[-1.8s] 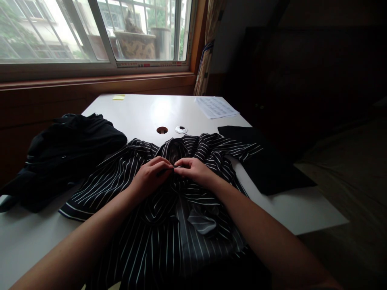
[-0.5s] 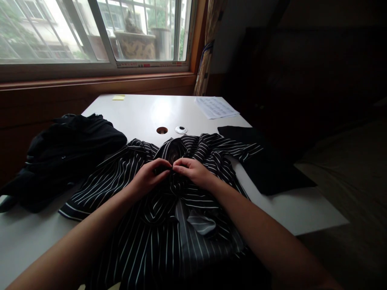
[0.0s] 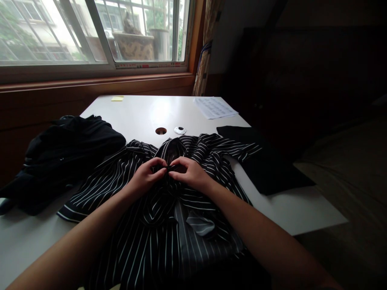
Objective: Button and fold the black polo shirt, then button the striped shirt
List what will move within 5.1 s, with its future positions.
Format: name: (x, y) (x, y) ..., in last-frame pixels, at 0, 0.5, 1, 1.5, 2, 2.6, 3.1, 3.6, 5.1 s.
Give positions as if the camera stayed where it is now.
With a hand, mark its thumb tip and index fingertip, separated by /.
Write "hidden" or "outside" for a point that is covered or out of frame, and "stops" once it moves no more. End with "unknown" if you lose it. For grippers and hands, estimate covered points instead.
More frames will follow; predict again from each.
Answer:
left hand: (166, 169)/(166, 167) (168, 168)/(168, 167) (166, 166)/(166, 158) (154, 157)/(151, 148) (164, 176)/(170, 175) (158, 170)/(158, 152) (168, 172)/(169, 170) (165, 171)/(166, 170) (168, 170)/(167, 168)
right hand: (170, 174)/(170, 168) (173, 172)/(170, 168) (177, 165)/(175, 162) (185, 158)/(181, 151) (187, 157)/(187, 148) (176, 182)/(173, 171) (187, 161)/(187, 162) (184, 160)/(182, 161) (173, 171)/(172, 171)

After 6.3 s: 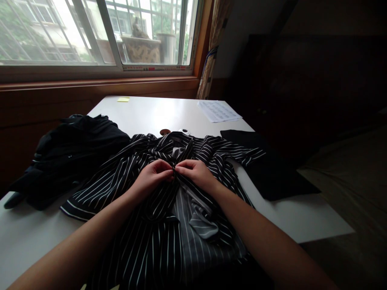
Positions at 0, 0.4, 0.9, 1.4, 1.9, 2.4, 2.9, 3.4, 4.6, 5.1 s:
left hand: (174, 172)/(172, 171) (174, 171)/(171, 170) (174, 171)/(171, 169) (175, 171)/(171, 171) (171, 171)/(168, 171) (171, 169)/(169, 168) (171, 169)/(168, 168) (170, 171)/(167, 168) (168, 167)/(163, 165) (167, 166)/(162, 164)
right hand: (177, 169)/(175, 169) (178, 167)/(174, 169) (175, 173)/(172, 169) (176, 173)/(173, 170) (176, 169)/(173, 168) (174, 171)/(174, 169) (173, 171)/(173, 169) (174, 171)/(174, 170) (187, 158)/(186, 158) (182, 190)/(183, 186)

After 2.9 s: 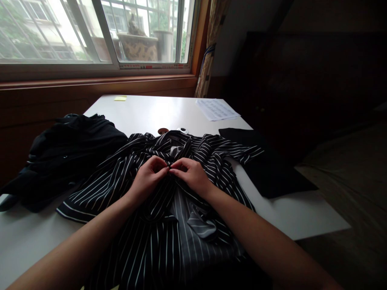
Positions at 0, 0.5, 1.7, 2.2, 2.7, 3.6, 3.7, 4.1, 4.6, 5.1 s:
left hand: (169, 169)/(166, 167) (168, 170)/(165, 167) (166, 167)/(161, 165) (165, 165)/(160, 164) (168, 173)/(168, 175) (173, 179)/(171, 180) (172, 175)/(168, 175) (174, 177)/(168, 173) (174, 177)/(167, 175) (173, 176)/(163, 174)
right hand: (171, 171)/(171, 169) (172, 170)/(172, 169) (185, 157)/(184, 157) (180, 189)/(181, 185) (191, 160)/(192, 163) (190, 162)/(189, 163) (188, 164)/(187, 164) (178, 170)/(178, 170) (174, 175)/(173, 174) (176, 171)/(175, 171)

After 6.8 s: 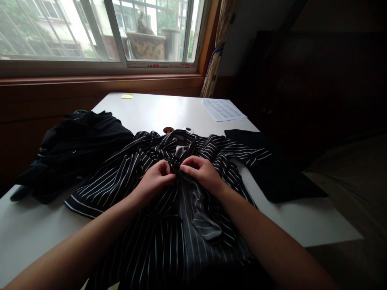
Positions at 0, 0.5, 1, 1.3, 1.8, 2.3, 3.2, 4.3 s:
left hand: (175, 177)/(169, 175) (176, 177)/(170, 175) (176, 175)/(166, 172) (175, 178)/(171, 176) (175, 178)/(179, 176) (177, 178)/(175, 175) (177, 176)/(172, 174) (177, 171)/(170, 170)
right hand: (182, 168)/(182, 168) (179, 172)/(177, 172) (180, 171)/(178, 171) (182, 168)/(181, 168) (180, 171)/(178, 169) (179, 173)/(177, 171) (177, 171)/(177, 169) (178, 175)/(176, 164)

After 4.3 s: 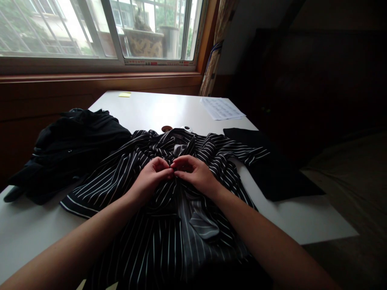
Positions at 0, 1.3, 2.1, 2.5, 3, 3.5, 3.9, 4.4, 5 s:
left hand: (175, 170)/(168, 169) (172, 170)/(166, 169) (172, 171)/(169, 170) (170, 172)/(170, 171) (173, 171)/(170, 172) (174, 169)/(169, 168) (176, 171)/(171, 166) (166, 166)/(166, 166) (171, 173)/(173, 165)
right hand: (176, 175)/(174, 163) (176, 172)/(176, 169) (176, 173)/(177, 172) (175, 174)/(176, 172) (177, 171)/(177, 171) (180, 169)/(179, 169) (180, 167)/(179, 167) (188, 164)/(186, 163) (190, 161)/(187, 152)

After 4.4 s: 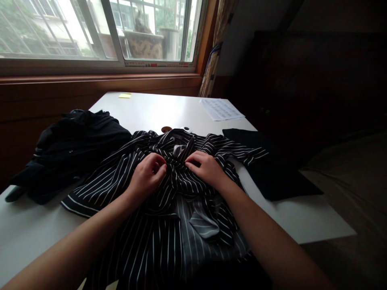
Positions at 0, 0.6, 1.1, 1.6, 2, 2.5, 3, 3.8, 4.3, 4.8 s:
black shirt with white stripes: (172, 196) (174, 191) (173, 182) stops
left hand: (166, 166)/(166, 166) (171, 173)/(173, 165) (168, 159)/(169, 152) (174, 184)/(173, 181) (168, 179)/(172, 179) (171, 181)/(173, 182) (172, 184)/(173, 183) (174, 184)/(173, 184) (177, 176)/(175, 178) (177, 175)/(174, 177)
right hand: (188, 164)/(186, 164) (189, 161)/(187, 152) (192, 150)/(188, 145) (193, 187)/(190, 184) (190, 190)/(185, 188) (187, 191)/(186, 185) (186, 183)/(187, 184) (188, 176)/(186, 178) (181, 175)/(179, 176) (180, 173)/(178, 174)

